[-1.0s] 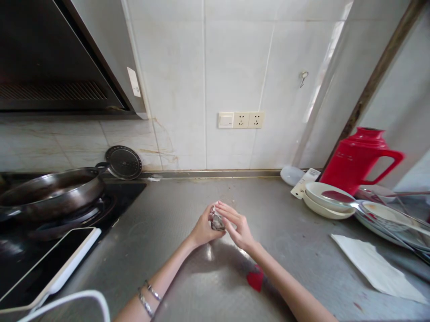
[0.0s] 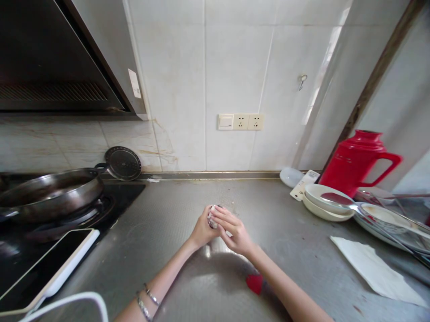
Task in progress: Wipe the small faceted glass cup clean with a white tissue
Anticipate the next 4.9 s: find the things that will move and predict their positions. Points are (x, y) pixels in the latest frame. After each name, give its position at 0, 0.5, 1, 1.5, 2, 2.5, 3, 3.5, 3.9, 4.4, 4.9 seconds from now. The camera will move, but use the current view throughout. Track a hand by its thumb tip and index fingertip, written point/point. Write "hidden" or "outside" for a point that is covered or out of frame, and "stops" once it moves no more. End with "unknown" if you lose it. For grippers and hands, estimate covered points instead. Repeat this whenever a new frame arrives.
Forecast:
left hand: (225, 229)/(219, 209) (225, 225)/(217, 208) (223, 225)/(216, 206) (224, 227)/(217, 208) (221, 222)/(219, 214) (222, 227)/(222, 208) (225, 230)/(213, 201) (225, 230)/(216, 207) stops
right hand: (220, 227)/(209, 217) (222, 224)/(212, 213) (221, 223)/(213, 212) (221, 225)/(211, 212) (217, 232)/(219, 202) (217, 224)/(222, 198) (215, 223)/(218, 202) (217, 219)/(218, 203) (220, 224)/(218, 205) (226, 219)/(217, 209) (225, 218)/(216, 209)

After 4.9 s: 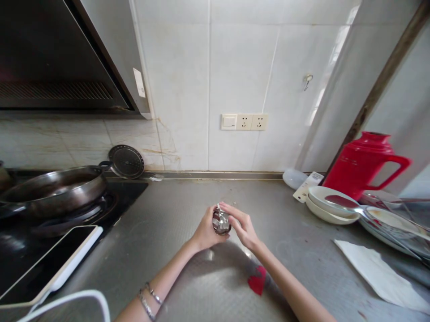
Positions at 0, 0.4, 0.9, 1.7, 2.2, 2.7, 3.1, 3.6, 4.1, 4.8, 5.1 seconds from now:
left hand: (227, 235)/(221, 206) (228, 234)/(221, 208) (229, 232)/(220, 207) (231, 238)/(222, 208) (231, 235)/(222, 210) (233, 233)/(224, 210) (231, 226)/(221, 209) (232, 233)/(222, 208) (232, 237)/(213, 198) (228, 229)/(216, 202) (228, 233)/(218, 205)
right hand: (228, 218)/(219, 209) (224, 230)/(214, 216) (227, 227)/(216, 216) (229, 217)/(218, 212) (226, 229)/(214, 219) (229, 224)/(216, 217) (229, 221)/(219, 207) (228, 213)/(222, 201) (223, 215)/(225, 200) (229, 207)/(223, 204) (231, 211)/(222, 204)

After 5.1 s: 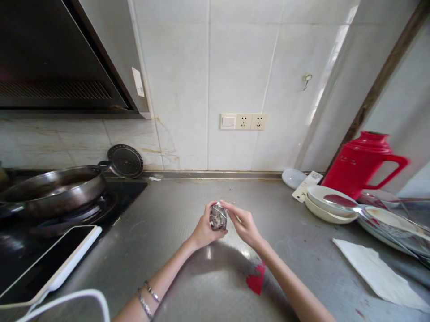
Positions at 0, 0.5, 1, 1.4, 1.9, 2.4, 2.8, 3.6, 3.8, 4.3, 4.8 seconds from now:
small folded white tissue: (220, 204) (218, 206) (215, 209) (213, 215) (217, 211) (215, 211) (215, 209) (217, 208) (219, 205) (223, 202) (220, 206)
right hand: (230, 211)/(221, 204) (228, 214)/(218, 209) (225, 218)/(214, 213) (224, 225)/(212, 218) (225, 223)/(214, 216) (224, 223)/(212, 217) (225, 217)/(214, 212) (227, 217)/(218, 212) (227, 214)/(219, 209) (220, 217)/(221, 201) (223, 211)/(218, 208)

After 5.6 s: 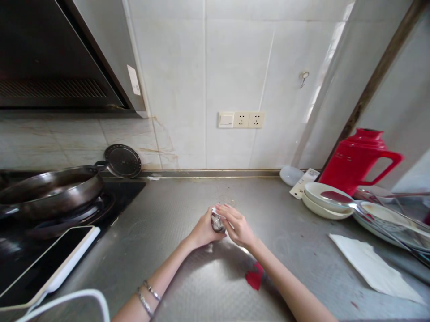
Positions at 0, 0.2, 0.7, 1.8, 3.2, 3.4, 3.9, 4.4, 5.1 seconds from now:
small faceted glass cup: (218, 222) (218, 219) (219, 220) (219, 219) (217, 217) (214, 213) (212, 211) (213, 213) (217, 220)
left hand: (226, 236)/(222, 208) (226, 235)/(219, 207) (225, 235)/(220, 206) (226, 236)/(221, 206) (224, 231)/(218, 205) (224, 226)/(213, 202) (222, 225)/(213, 202) (225, 226)/(215, 204) (227, 235)/(224, 209)

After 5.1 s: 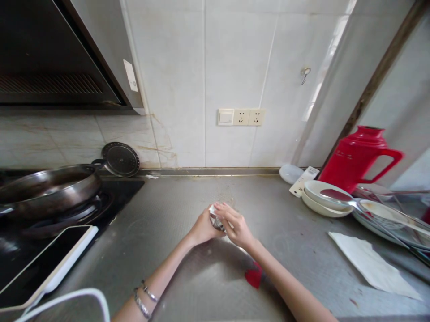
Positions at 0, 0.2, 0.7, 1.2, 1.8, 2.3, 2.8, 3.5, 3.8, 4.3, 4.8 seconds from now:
small faceted glass cup: (217, 219) (217, 217) (216, 218) (219, 221) (219, 220) (214, 211) (216, 213) (214, 211) (215, 215) stops
small folded white tissue: (212, 210) (216, 207) (216, 210) (216, 214) (215, 210) (216, 200) (218, 198) (218, 199) (215, 206) (215, 208) (212, 213)
left hand: (226, 234)/(224, 208) (225, 233)/(221, 207) (226, 234)/(220, 206) (227, 238)/(224, 209) (228, 236)/(223, 207) (225, 223)/(218, 202) (226, 235)/(209, 195) (222, 223)/(213, 201) (224, 228)/(219, 203) stops
right hand: (222, 218)/(212, 213) (225, 216)/(215, 211) (225, 219)/(216, 215) (227, 221)/(218, 219) (226, 218)/(216, 216) (217, 220)/(215, 200) (218, 219)/(218, 199) (220, 218)/(217, 200) (219, 223)/(213, 204) (223, 218)/(214, 210) (222, 223)/(211, 217)

